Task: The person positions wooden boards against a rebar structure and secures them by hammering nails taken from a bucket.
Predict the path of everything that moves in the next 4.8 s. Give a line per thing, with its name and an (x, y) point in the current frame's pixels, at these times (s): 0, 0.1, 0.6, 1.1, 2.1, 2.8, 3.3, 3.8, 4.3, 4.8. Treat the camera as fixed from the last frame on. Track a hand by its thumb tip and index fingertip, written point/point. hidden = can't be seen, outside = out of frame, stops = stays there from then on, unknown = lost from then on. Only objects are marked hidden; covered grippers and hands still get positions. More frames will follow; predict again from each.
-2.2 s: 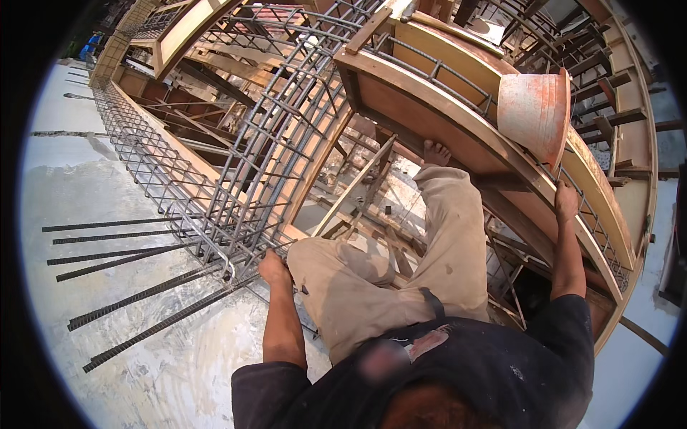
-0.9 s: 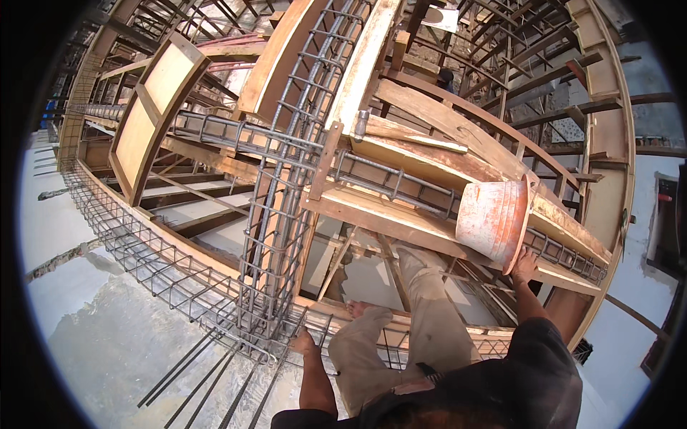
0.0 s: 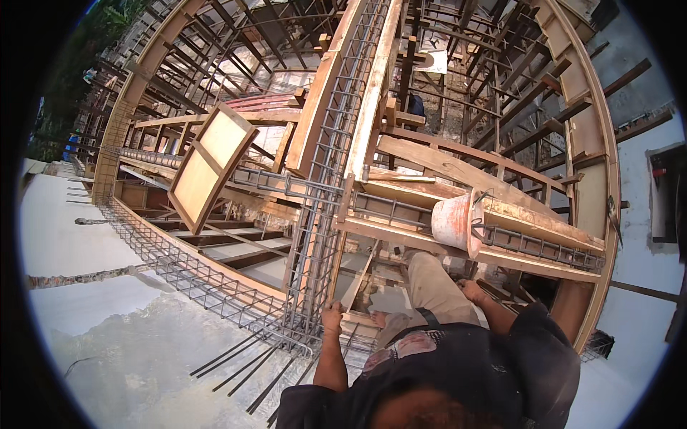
orange-white plastic bucket: (458, 222) (458, 222) (462, 218) (461, 220) (465, 234) (471, 235) (471, 235) (471, 235) (464, 234) (472, 232)
dark metal pincers: hidden hidden hidden (486, 228) (486, 228) (479, 244) (491, 224) (462, 250) (454, 256) (466, 258)
left hand: (339, 303)/(339, 303) (340, 300)/(341, 300) (347, 325)/(346, 327) (337, 299)/(337, 298) (349, 292)/(350, 292) (355, 294)/(355, 292) (354, 289)/(354, 288) (358, 291)/(355, 294) (356, 294)/(356, 295) (362, 290)/(362, 291)
right hand: (455, 288)/(457, 288) (460, 280)/(462, 277) (485, 239)/(480, 245) (465, 242)/(464, 239) (472, 253)/(484, 248) (474, 265)/(482, 251) (459, 238)/(462, 227) (457, 246)/(467, 241) (476, 218)/(483, 218) (464, 241)/(467, 233)

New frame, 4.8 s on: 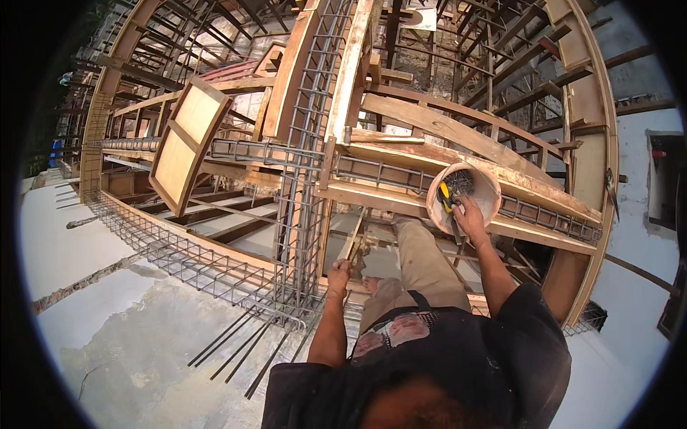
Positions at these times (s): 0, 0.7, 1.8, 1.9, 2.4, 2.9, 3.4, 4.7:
left hand: (347, 260)/(348, 262) (330, 270)/(331, 269) (370, 335)/(373, 333) (370, 334)/(373, 332) (373, 333)/(377, 329) (370, 361)/(373, 356) (255, 395)/(260, 390) (259, 393)/(268, 389)
right hand: (454, 208)/(457, 199) (460, 218)/(467, 208) (451, 245)/(452, 237) (451, 245)/(452, 237) (458, 247)/(457, 239) (490, 264)/(482, 260) (452, 247)/(452, 239) (461, 223)/(458, 221)

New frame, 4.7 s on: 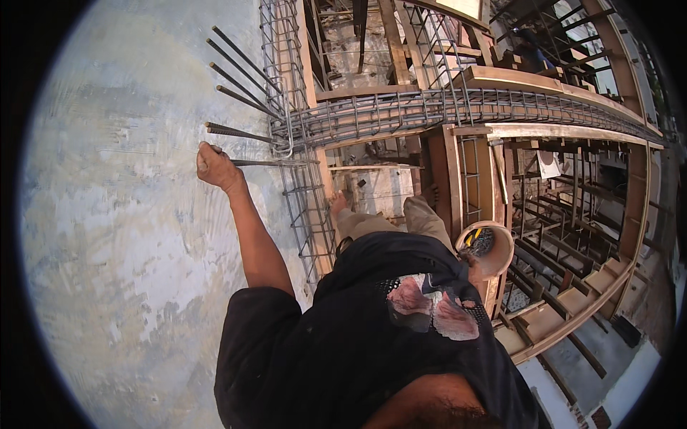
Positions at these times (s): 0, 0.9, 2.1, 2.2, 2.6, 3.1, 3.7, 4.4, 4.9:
framed plywood panel with reddish back: hidden hidden hidden hidden hidden hidden hidden (533, 27) (548, 36)
left hand: (203, 143)/(217, 152) (200, 143)/(209, 149) (432, 102)/(418, 90) (430, 99)/(417, 91) (425, 88)/(414, 95) (421, 94)/(411, 102) (424, 94)/(413, 102) (422, 96)/(413, 103) (421, 99)/(412, 105)
right hand: (460, 259)/(458, 255) (461, 245)/(460, 244) (444, 208)/(441, 207) (457, 196)/(455, 193) (508, 106)/(504, 105) (512, 69)/(509, 68) (522, 69)/(521, 69) (557, 43)/(575, 54) (574, 25)/(593, 35)

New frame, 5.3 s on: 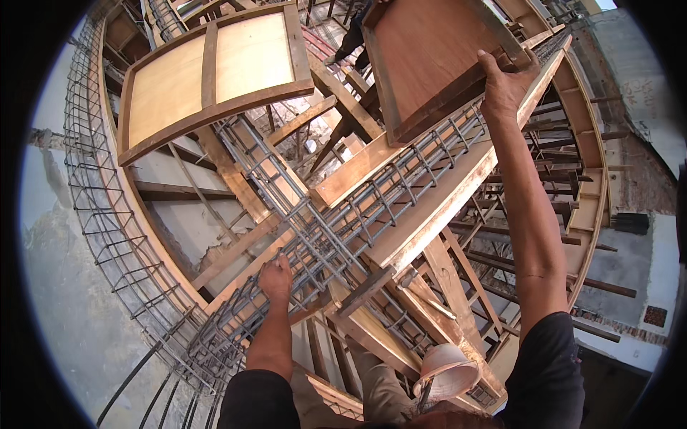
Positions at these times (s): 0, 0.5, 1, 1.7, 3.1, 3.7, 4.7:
framed plywood panel with reddish back: (438, 59) (463, 119) (398, 155) (307, 205) (281, 334) (285, 320) (282, 312)
left hand: (282, 256)/(279, 266) (283, 251)/(281, 261) (277, 194)/(303, 169) (298, 334)/(253, 248) (274, 302)/(255, 280) (224, 384)/(209, 381) (239, 376)/(222, 374)
right hand: (479, 51)/(522, 49) (506, 163)/(556, 157) (410, 297)/(477, 301) (331, 413)/(357, 413) (368, 332)/(367, 324) (374, 317)/(373, 310) (383, 319)/(386, 306)

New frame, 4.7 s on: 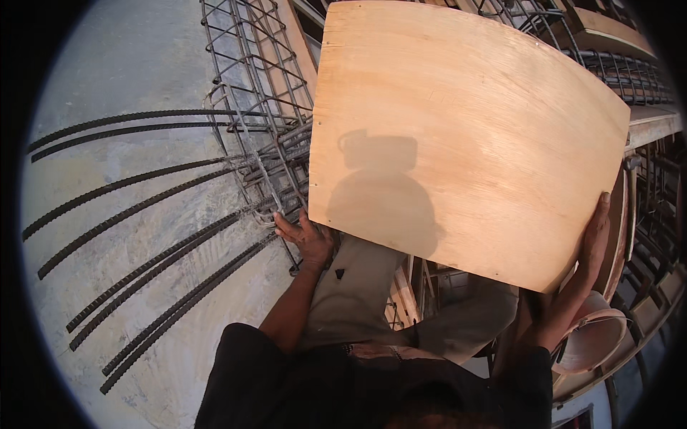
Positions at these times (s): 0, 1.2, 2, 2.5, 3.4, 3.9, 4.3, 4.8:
framed plywood panel with reddish back: (462, 139) (497, 142) (493, 143) (548, 113) (575, 132) (593, 150) (587, 148) (587, 156)
wooden-handled hammer: (631, 204) (631, 204) (631, 204) (631, 204) (631, 204) (636, 213) (679, 241) (535, 310)
left hand: (326, 222)/(302, 208) (311, 215)/(284, 202) (303, 158)/(312, 155) (340, 21)/(343, 30) (553, 206)/(576, 168) (549, 248)/(587, 223) (552, 245)/(587, 219) (560, 246)/(565, 234)
right hand: (605, 195)/(591, 194) (598, 193)/(580, 199) (594, 174)/(572, 176) (611, 208)/(587, 198) (610, 202)/(588, 197) (635, 208)/(635, 202) (667, 260)/(665, 252) (531, 315)/(526, 303)

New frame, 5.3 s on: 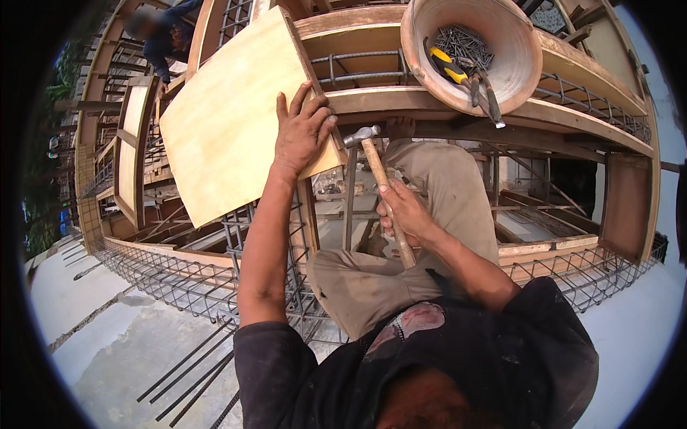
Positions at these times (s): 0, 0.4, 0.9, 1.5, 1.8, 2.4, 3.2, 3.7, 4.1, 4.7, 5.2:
wooden-handled hammer: (383, 188) (386, 185) (381, 189) (382, 191) (393, 187) (384, 187) (385, 152) (345, 86) (351, 44) (369, 63) (369, 63)
right hand: (386, 184)/(384, 192) (381, 189)/(381, 195) (378, 198)/(376, 200) (382, 200)/(382, 203) (388, 172)/(382, 187) (380, 175)/(375, 194) (378, 162)/(383, 170) (331, 72)/(328, 83) (355, 64)/(360, 41) (467, 34)/(466, 31) (447, 38)/(450, 36)

